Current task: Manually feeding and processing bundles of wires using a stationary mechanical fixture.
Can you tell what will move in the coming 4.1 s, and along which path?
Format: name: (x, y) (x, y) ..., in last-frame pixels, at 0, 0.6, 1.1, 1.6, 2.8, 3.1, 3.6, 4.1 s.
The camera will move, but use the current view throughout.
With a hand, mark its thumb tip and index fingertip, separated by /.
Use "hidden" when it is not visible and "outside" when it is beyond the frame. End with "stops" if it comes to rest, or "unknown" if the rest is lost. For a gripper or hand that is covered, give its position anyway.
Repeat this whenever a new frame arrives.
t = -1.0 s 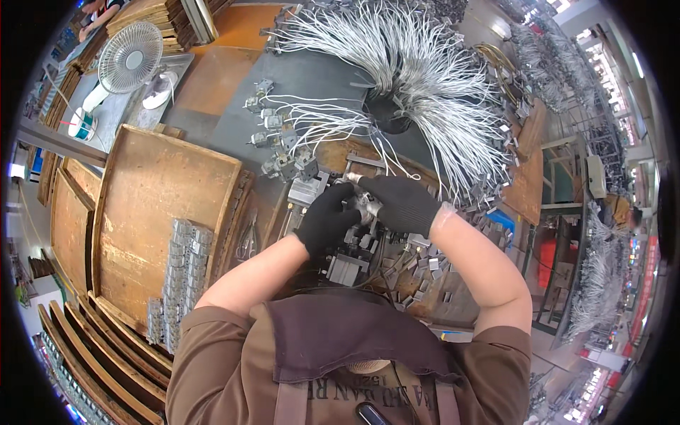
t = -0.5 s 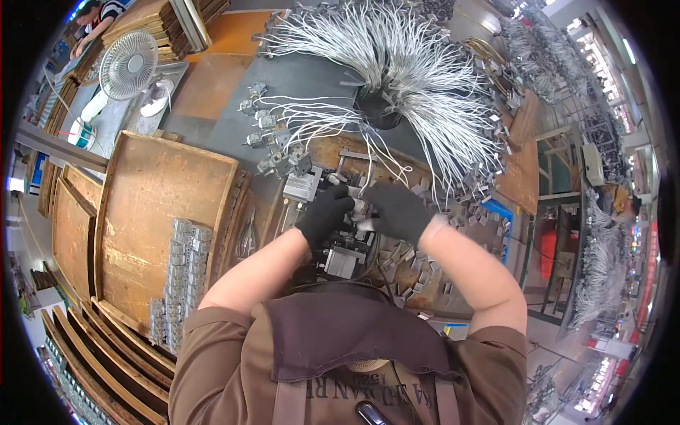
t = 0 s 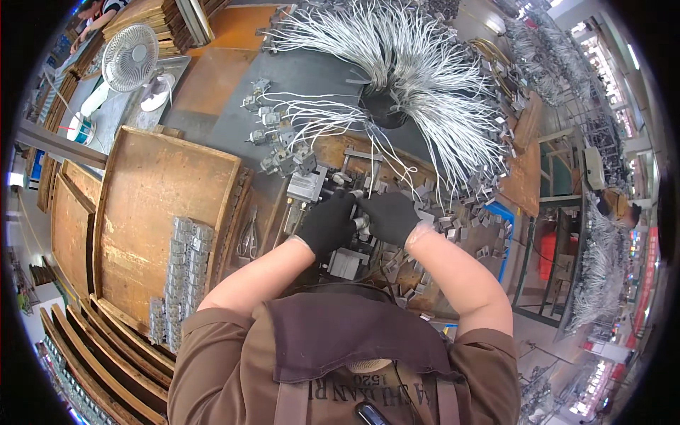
looped white wire lead with metal end piece: (408, 173) (408, 173) (408, 173) (406, 169) (423, 184) (425, 195) (444, 193) hidden
left hand: (363, 222)/(360, 194) (361, 213)/(353, 194) (354, 229)/(348, 215) (346, 226)/(342, 217) (348, 235)/(344, 225) (341, 238)/(340, 227) (225, 239)/(221, 221) (161, 305)/(154, 291)
right hand: (374, 225)/(372, 213) (377, 210)/(385, 201) (402, 171)/(400, 170) (406, 168)/(408, 172) (423, 177)/(434, 176) (427, 196)/(444, 198) (465, 173)/(460, 170) (419, 140)/(420, 138)

